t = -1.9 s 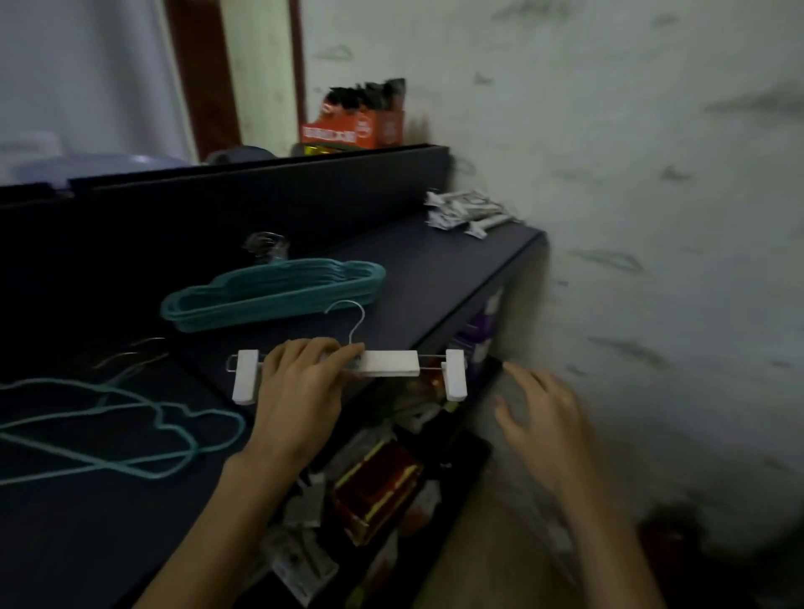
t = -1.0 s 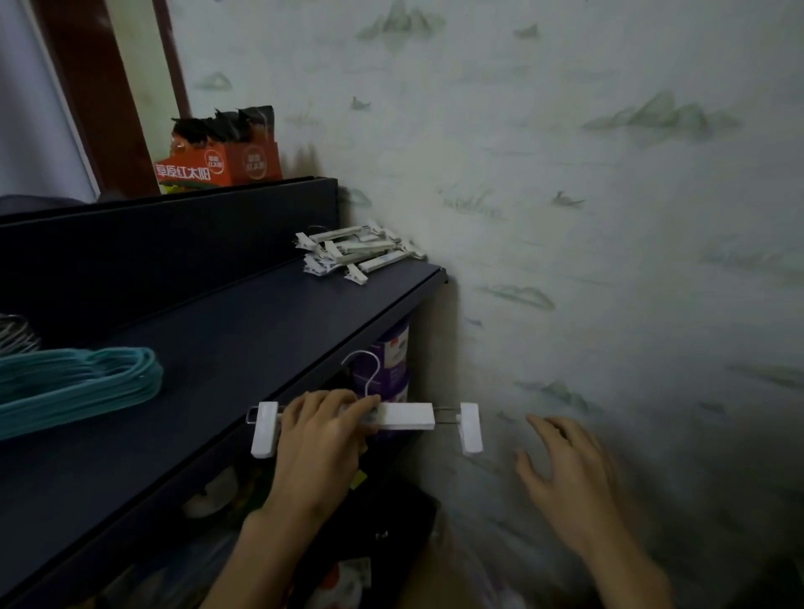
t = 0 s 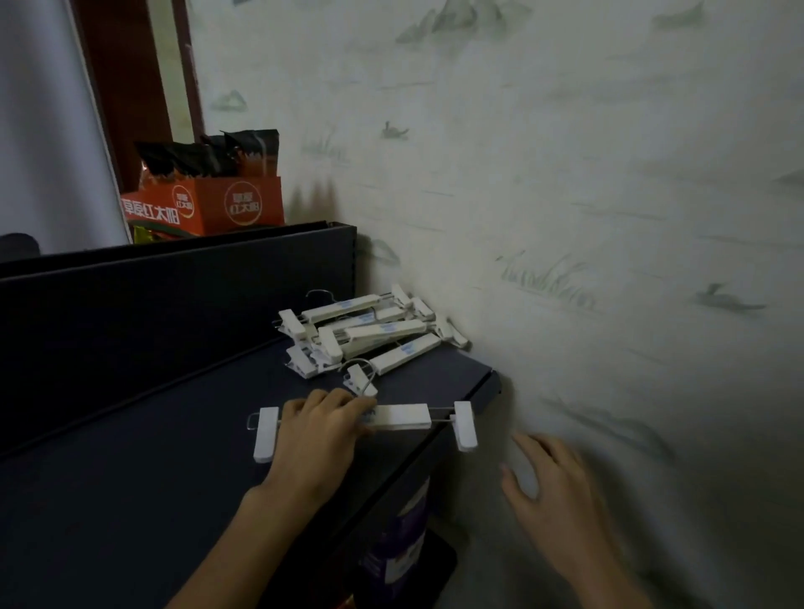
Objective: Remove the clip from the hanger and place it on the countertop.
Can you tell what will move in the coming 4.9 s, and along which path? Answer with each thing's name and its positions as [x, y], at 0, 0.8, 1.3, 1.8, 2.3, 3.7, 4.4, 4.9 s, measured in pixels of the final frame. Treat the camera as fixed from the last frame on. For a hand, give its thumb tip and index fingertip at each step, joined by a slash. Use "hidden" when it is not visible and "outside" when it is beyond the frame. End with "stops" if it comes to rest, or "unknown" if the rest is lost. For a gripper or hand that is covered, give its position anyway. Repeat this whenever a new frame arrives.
white clip hanger: [364, 418] [399, 391] [398, 368] [412, 366] stops
left hand: [361, 427]/[373, 396] [415, 400]/[414, 374] [423, 358]/[410, 338] [413, 387]/[399, 365] outside unknown
right hand: [502, 478]/[512, 440] [492, 377]/[483, 348] [485, 369]/[473, 343] [476, 360]/[463, 332] [325, 544]/[286, 491] unknown

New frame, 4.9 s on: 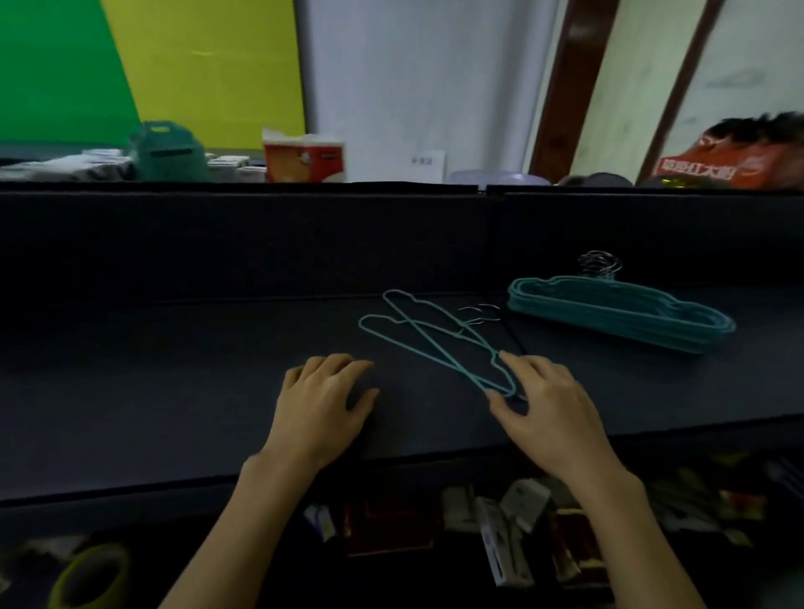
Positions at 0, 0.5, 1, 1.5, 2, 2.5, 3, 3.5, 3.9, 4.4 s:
teal hanger: [450, 337] [451, 336] [461, 327] [492, 344] [513, 372] [664, 404] [801, 424] [737, 338] [699, 310] [682, 304]
teal hanger: [437, 353] [437, 353] [437, 348] [454, 353] [451, 361] [555, 390] [648, 391] [612, 329] [611, 301] [616, 304]
left hand: [376, 387]/[373, 355] [405, 341]/[403, 315] [415, 348]/[410, 320] [429, 350]/[430, 320] [425, 368]/[425, 332] [536, 406]/[523, 348] [640, 412]/[595, 355] [596, 338]/[562, 303] [594, 309]/[573, 279] [605, 302]/[584, 273]
right hand: [486, 389]/[498, 345] [437, 348]/[469, 311] [464, 344]/[479, 301] [492, 373]/[512, 322] [507, 413]/[534, 351] [686, 472]/[744, 382] outside [781, 386]/outside [729, 352]/[771, 283] [710, 339]/[741, 279]

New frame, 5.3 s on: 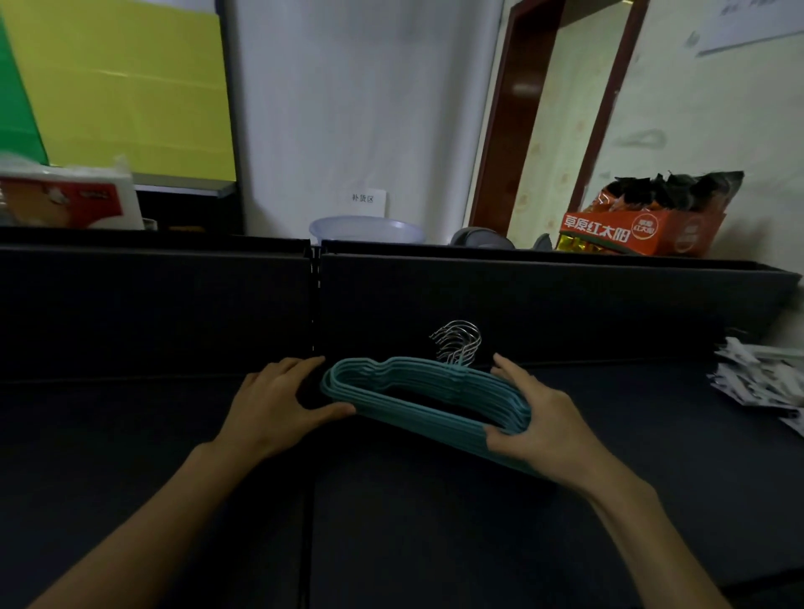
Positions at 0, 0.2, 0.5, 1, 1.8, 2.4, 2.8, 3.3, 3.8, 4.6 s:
stack of teal hangers: [433, 406] [436, 409] [447, 408] [452, 408] [453, 409] [423, 420] [341, 439] [271, 422] stops
left hand: [350, 407]/[322, 353] [348, 418]/[320, 359] [353, 413]/[331, 352] [376, 412]/[378, 352] [375, 428]/[379, 360] [349, 461]/[343, 385] [252, 510]/[233, 424] [165, 485]/[144, 392] [160, 479]/[145, 388] [164, 475]/[147, 392]
right hand: [478, 435]/[491, 351] [481, 432]/[495, 350] [516, 442]/[542, 364] [510, 465]/[558, 395] [506, 468]/[548, 404] [489, 476]/[525, 402] [417, 488]/[443, 401] [332, 467]/[366, 383] [323, 468]/[360, 381] [330, 450]/[360, 383]

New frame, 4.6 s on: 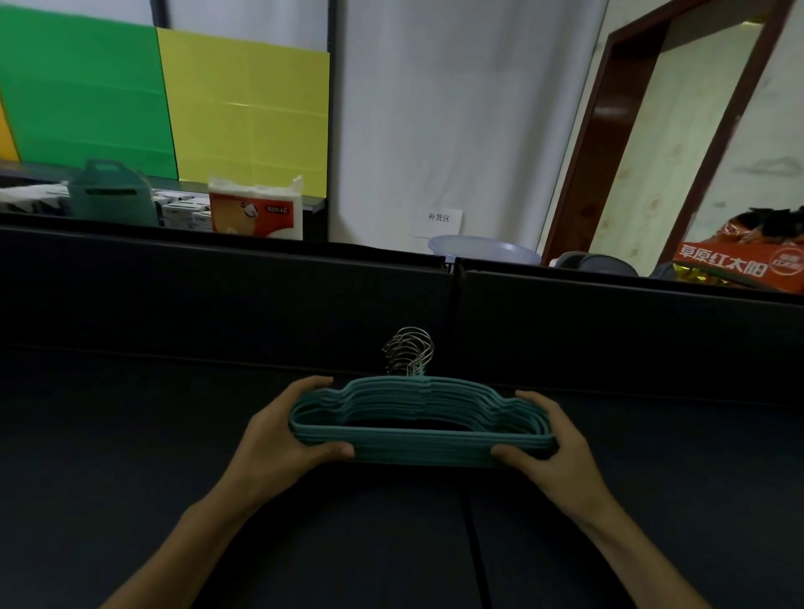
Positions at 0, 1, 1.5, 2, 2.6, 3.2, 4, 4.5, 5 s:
left hand: [354, 454]/[335, 380] [353, 446]/[341, 387] [340, 400]/[365, 381] [346, 416]/[367, 401] [341, 413]/[366, 395] [336, 413]/[361, 398] [353, 411]/[356, 403] [344, 415]/[361, 408] [337, 415]/[356, 404]
right hand: [491, 453]/[510, 394] [488, 460]/[509, 394] [489, 409]/[470, 384] [490, 422]/[457, 402] [488, 419]/[462, 396] [490, 410]/[465, 394] [481, 421]/[467, 408] [489, 420]/[467, 416] [490, 418]/[468, 409]

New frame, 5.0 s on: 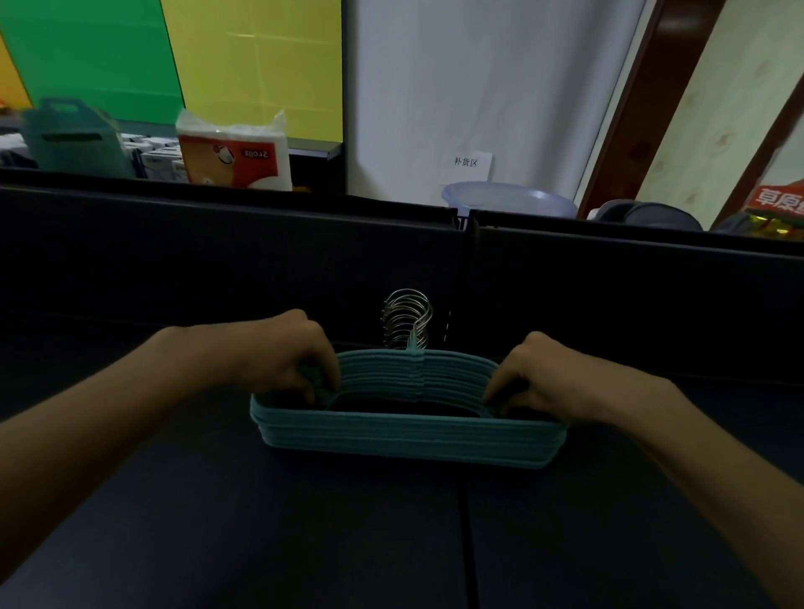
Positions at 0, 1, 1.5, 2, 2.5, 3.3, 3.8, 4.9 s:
left hand: [320, 400]/[345, 386] [337, 407]/[350, 402] [345, 398]/[353, 401] [344, 389]/[356, 396] [343, 392]/[359, 392] [338, 401]/[367, 381] [343, 400]/[365, 385] [328, 443]/[323, 372]
right hand: [501, 405]/[476, 392] [484, 411]/[471, 406] [478, 405]/[465, 399] [482, 404]/[464, 401] [479, 399]/[459, 395] [482, 411]/[457, 389] [475, 412]/[457, 394] [488, 471]/[518, 366]

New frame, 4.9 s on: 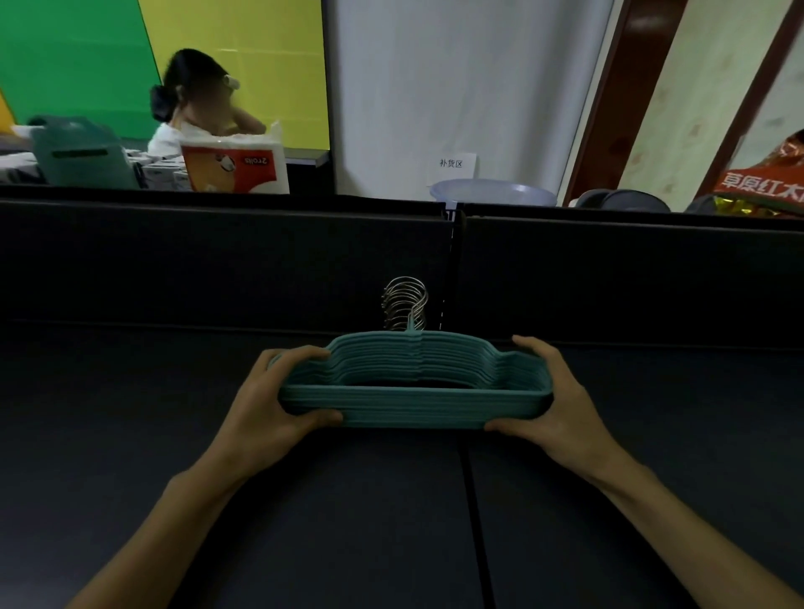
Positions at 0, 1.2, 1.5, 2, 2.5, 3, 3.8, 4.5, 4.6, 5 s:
stack of teal hangers: [415, 380] [412, 379] [411, 381] [411, 382] [408, 383] [410, 382] [411, 381] [395, 389] stops
left hand: [340, 418]/[332, 352] [333, 411]/[322, 351] [338, 412]/[321, 351] [331, 432]/[324, 353] [322, 423]/[312, 349] [319, 426]/[308, 335] [317, 423]/[305, 329] [363, 415]/[349, 339] [418, 440]/[411, 363] outside
right hand: [485, 432]/[507, 337] [498, 422]/[518, 337] [496, 430]/[524, 334] [498, 438]/[517, 336] [506, 443]/[526, 335] [510, 445]/[525, 342] [513, 434]/[526, 340] [506, 468]/[561, 369] [557, 506]/[623, 411] outside

